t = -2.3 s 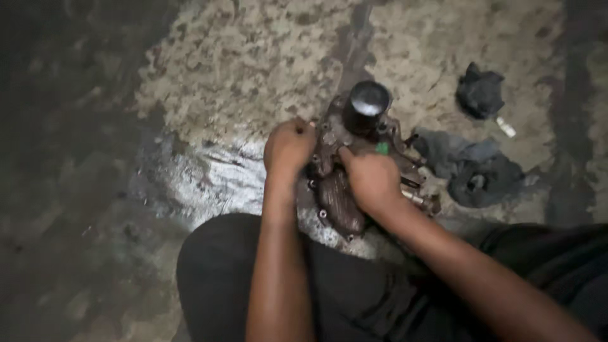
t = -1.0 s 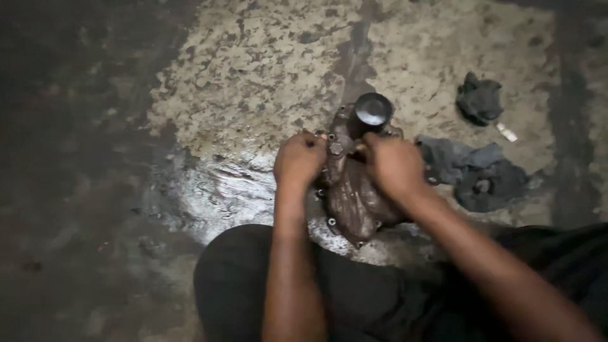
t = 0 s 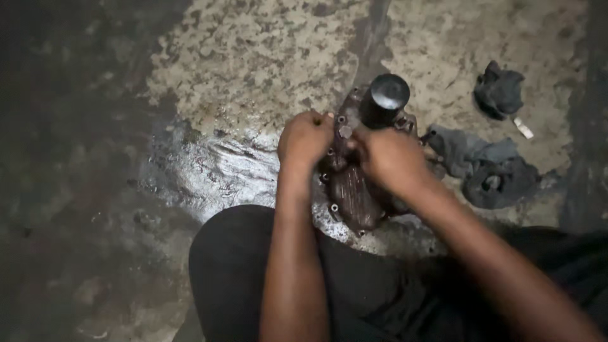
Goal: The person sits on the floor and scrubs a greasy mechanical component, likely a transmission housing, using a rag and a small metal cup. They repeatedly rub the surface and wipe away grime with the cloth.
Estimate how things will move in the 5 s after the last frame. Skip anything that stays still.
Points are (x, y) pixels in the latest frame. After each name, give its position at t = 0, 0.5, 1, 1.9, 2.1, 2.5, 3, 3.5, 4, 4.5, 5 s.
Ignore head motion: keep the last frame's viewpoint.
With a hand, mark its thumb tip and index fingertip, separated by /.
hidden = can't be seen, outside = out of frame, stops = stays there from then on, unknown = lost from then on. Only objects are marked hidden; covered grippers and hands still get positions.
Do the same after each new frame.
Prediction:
small scrubbing brush: (352, 144) (353, 147) (353, 149) (355, 136) (354, 150) (357, 142) (361, 131) (357, 142) (353, 153) (345, 162) hidden
left hand: (330, 119)/(321, 127) (329, 116)/(321, 123) (329, 117)/(320, 124) (327, 121)/(319, 128) (327, 118)/(320, 125) (327, 118)/(320, 127) (329, 119)/(321, 124) (328, 113)/(321, 124) (324, 99)/(327, 135) (317, 100)/(322, 133) (320, 102)/(320, 126)
right hand: (366, 167)/(368, 156) (359, 177)/(361, 179) (358, 155)/(354, 153) (354, 152)/(352, 145) (360, 159)/(351, 149) (352, 171)/(352, 164) (372, 147)/(363, 131) (360, 153)/(357, 147) (355, 150)/(353, 146) (360, 165)/(352, 155) (351, 169)/(348, 161)

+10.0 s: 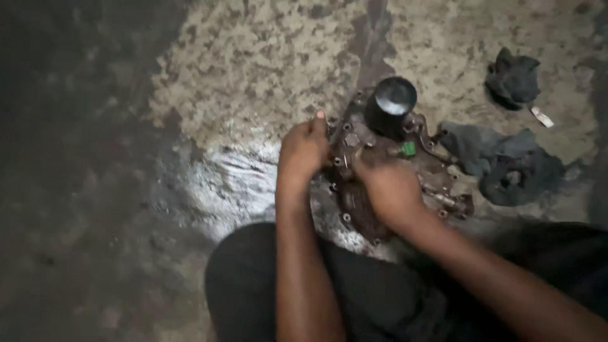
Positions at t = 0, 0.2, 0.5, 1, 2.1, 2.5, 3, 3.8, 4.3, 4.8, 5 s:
greasy engine cover with black cylinder: (391, 167) (394, 166) (392, 166) (386, 167) (391, 169) (410, 216) (410, 216) (393, 175) (392, 168) stops
small scrubbing brush: hidden hidden hidden (367, 163) hidden hidden hidden (431, 88) (422, 114) (424, 102) (420, 101)
left hand: (320, 115)/(324, 138) (322, 113)/(326, 141) (326, 110)/(326, 127) (320, 110)/(327, 133) (324, 108)/(321, 124) (338, 146)/(327, 150) (525, 328)/(504, 290) (359, 166)/(343, 129) (358, 143)/(346, 125) (349, 134)/(351, 129) (348, 134)/(351, 131)
right hand: (365, 175)/(356, 166) (353, 178)/(352, 171) (398, 165)/(387, 154) (381, 166)/(363, 151) (363, 167)/(363, 167) (364, 173)/(365, 174) (347, 186)/(349, 184) (420, 105)/(436, 83) (402, 139)/(428, 116) (399, 123)/(418, 100) (405, 118)/(423, 101)

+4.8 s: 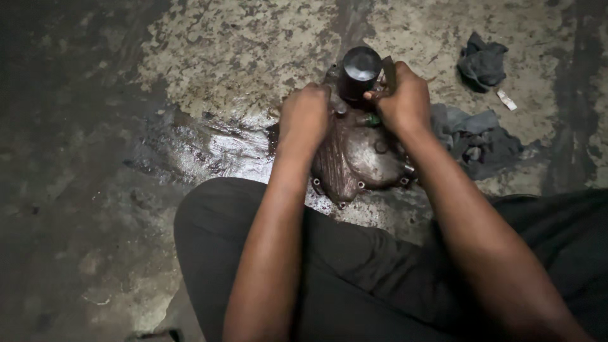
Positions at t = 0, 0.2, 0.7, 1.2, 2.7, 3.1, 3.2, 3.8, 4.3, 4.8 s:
greasy engine cover with black cylinder: (359, 137) (359, 137) (356, 135) (363, 115) (368, 102) (368, 98) (370, 105) (370, 99) stops
small scrubbing brush: (389, 74) (384, 72) hidden hidden (416, 133) (411, 138) (437, 127) (416, 135) (419, 131) (428, 120)
left hand: (319, 101)/(322, 97) (319, 102)/(323, 100) (325, 123)/(327, 123) (369, 175)/(366, 143) (361, 127)/(335, 68) (364, 128)/(338, 69) (362, 128)/(335, 71) (364, 126)/(337, 70) (364, 124)/(338, 70) (362, 126)/(333, 73)
right hand: (366, 93)/(384, 72) (371, 88)/(387, 72) (372, 94)/(364, 69) (350, 104)/(335, 88) (424, 138)/(421, 135) (423, 142)/(420, 131) (434, 128)/(434, 126) (423, 137)/(420, 123) (422, 132)/(420, 127) (431, 125)/(430, 120)

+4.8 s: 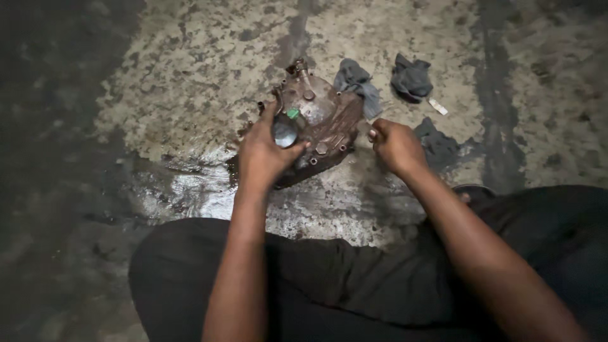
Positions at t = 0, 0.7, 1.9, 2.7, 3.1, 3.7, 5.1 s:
small scrubbing brush: (369, 134) (364, 140) (363, 135) (377, 127) (384, 123) (368, 131) (360, 140)
right hand: (371, 138)/(371, 134) (371, 138)/(368, 133) (380, 145)/(364, 139) (310, 173)/(307, 171) (393, 131)/(390, 123) (372, 147)/(369, 135) (362, 140)/(363, 135)

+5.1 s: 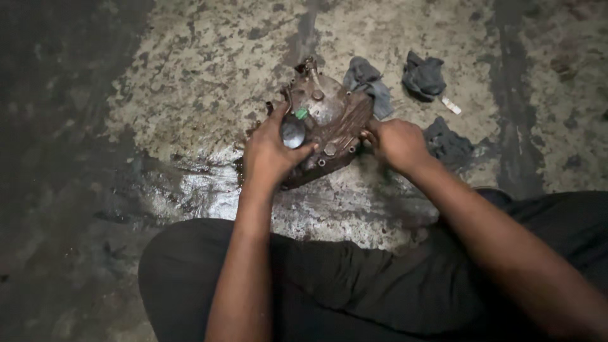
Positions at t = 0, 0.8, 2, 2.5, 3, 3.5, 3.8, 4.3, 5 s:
small scrubbing brush: (367, 139) (358, 136) (374, 132) (370, 138) hidden hidden hidden hidden (351, 163)
left hand: (315, 149)/(284, 105) (314, 150)/(281, 106) (276, 99)/(255, 80) (244, 109)/(234, 102) (272, 107)/(258, 95) (272, 109)/(259, 98) (272, 110)/(259, 101) (272, 111)/(260, 102) (274, 109)/(266, 97)
right hand: (368, 139)/(370, 133) (367, 141)/(366, 132) (378, 140)/(375, 131) (373, 137)/(369, 125) (379, 132)/(362, 124) (371, 139)/(360, 135) (368, 138)/(359, 134) (389, 115)/(380, 107) (350, 160)/(350, 153)

